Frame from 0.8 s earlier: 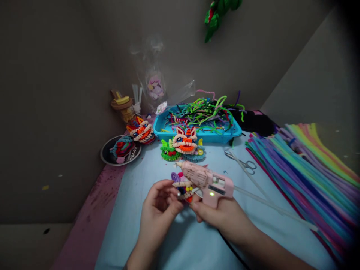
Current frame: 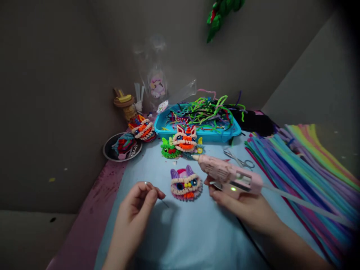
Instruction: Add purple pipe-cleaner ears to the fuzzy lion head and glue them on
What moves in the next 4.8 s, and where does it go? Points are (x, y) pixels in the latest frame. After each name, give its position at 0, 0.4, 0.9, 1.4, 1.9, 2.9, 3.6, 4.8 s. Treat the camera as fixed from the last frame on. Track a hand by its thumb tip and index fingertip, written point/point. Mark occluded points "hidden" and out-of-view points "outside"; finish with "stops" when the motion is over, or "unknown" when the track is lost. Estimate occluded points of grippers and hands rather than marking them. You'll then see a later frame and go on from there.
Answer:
pink hot glue gun: (229, 177) (217, 208) (214, 211) (213, 206) (211, 206) (213, 207) (215, 206) (209, 208)
thin metal pin: (164, 202) (168, 189) hidden hidden hidden hidden hidden hidden
left hand: (157, 188)/(158, 193) (163, 191)/(169, 192) (165, 194)/(173, 193) (165, 195)/(172, 194) (165, 196)/(173, 195) (167, 193)/(174, 193) stops
right hand: (210, 190)/(201, 170) (210, 208)/(209, 208) (205, 209)/(207, 211) (204, 203)/(208, 208) (201, 202)/(208, 210) (206, 203)/(208, 208) (207, 204)/(208, 205) (203, 208)/(203, 208)

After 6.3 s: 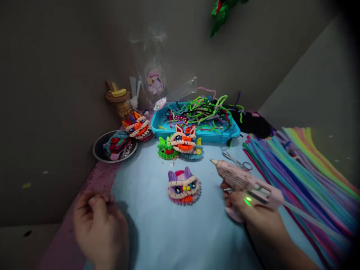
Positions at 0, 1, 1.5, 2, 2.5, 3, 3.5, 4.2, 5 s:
pink hot glue gun: (246, 186) (228, 179) (225, 181) (223, 182) (232, 184) (241, 187) stops
thin metal pin: hidden hidden (169, 201) (158, 200) hidden hidden hidden hidden hidden
left hand: (100, 195)/(97, 192) (156, 195)/(151, 202) (168, 207)/(166, 216) (153, 201)/(153, 204) (178, 207)/(185, 199) (181, 193)/(186, 191) (183, 190)/(187, 189) stops
right hand: (226, 191)/(225, 187) (221, 181)/(210, 168) unknown

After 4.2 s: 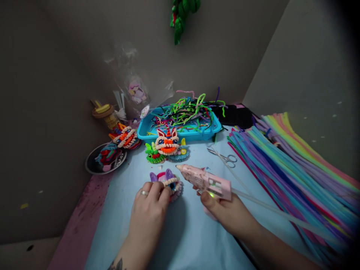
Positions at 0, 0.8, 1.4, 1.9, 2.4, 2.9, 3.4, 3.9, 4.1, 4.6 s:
pink hot glue gun: (208, 184) (208, 184) (197, 186) (193, 187) (204, 189) (200, 186) (206, 171) (191, 178) (188, 186) (190, 189)
pipe-cleaner lion head with purple ears: (168, 186) (167, 186) (160, 187) stops
thin metal pin: hidden hidden (139, 187) (145, 199) (181, 208) (189, 215) (174, 199) (173, 199) (166, 206) (158, 201)
left hand: (164, 192)/(170, 191) (163, 192)/(169, 192) (135, 192)/(136, 193) (141, 197)/(142, 198) (186, 207)/(179, 213) (191, 216)/(190, 220) (185, 201)/(182, 205) (182, 203)/(180, 209) (172, 211)/(170, 216) (149, 211)/(154, 204)
right hand: (197, 191)/(187, 172) (198, 190)/(188, 172) (188, 192)/(180, 182) (182, 198)/(178, 192) (182, 203)/(184, 200) (182, 199)/(184, 196) (192, 180)/(193, 174) (184, 189)/(180, 180) (184, 198)/(174, 187) (185, 198)/(185, 198)

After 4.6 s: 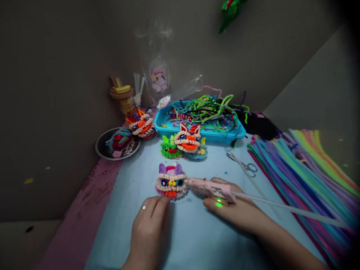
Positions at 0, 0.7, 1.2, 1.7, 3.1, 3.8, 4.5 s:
pink hot glue gun: (214, 191) (210, 192) (209, 191) (210, 191) (212, 192) (227, 173) hidden
right hand: (207, 200)/(206, 200) (201, 203)/(188, 189) (200, 202)/(186, 186) (200, 202)/(186, 187) (204, 204)/(186, 188) (213, 180)/(210, 178) unknown

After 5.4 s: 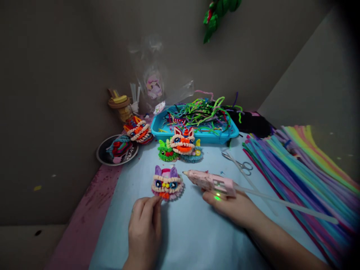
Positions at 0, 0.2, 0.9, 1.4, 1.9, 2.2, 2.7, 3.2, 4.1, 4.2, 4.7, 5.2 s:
pink hot glue gun: (213, 184) (212, 185) (208, 189) (208, 189) (207, 190) (207, 190) (206, 190) (206, 191) (198, 195) stops
right hand: (205, 194)/(195, 181) (205, 196)/(192, 179) (202, 202)/(195, 194) (202, 201)/(198, 196) (202, 202)/(199, 197) (201, 201)/(198, 197) (202, 202)/(201, 198) (201, 203)/(201, 200) (195, 207)/(198, 205) stops

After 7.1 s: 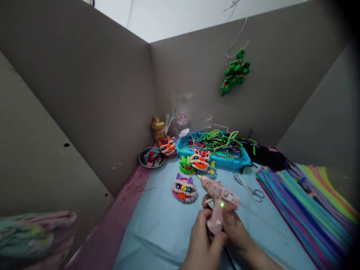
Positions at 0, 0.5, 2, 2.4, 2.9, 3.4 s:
pink hot glue gun: (218, 198) (126, 176) (139, 182) stops
pipe-cleaner lion head with purple ears: (184, 189) (184, 189) (184, 189) (185, 188) (192, 192) (192, 192)
short dark pipe-cleaner scrap: hidden hidden hidden hidden (218, 191) (218, 199)
left hand: (227, 235)/(220, 217) (121, 192)/(119, 185) (161, 193)/(161, 185) (176, 198)/(174, 179) (179, 201)/(177, 184) (177, 198)/(178, 195)

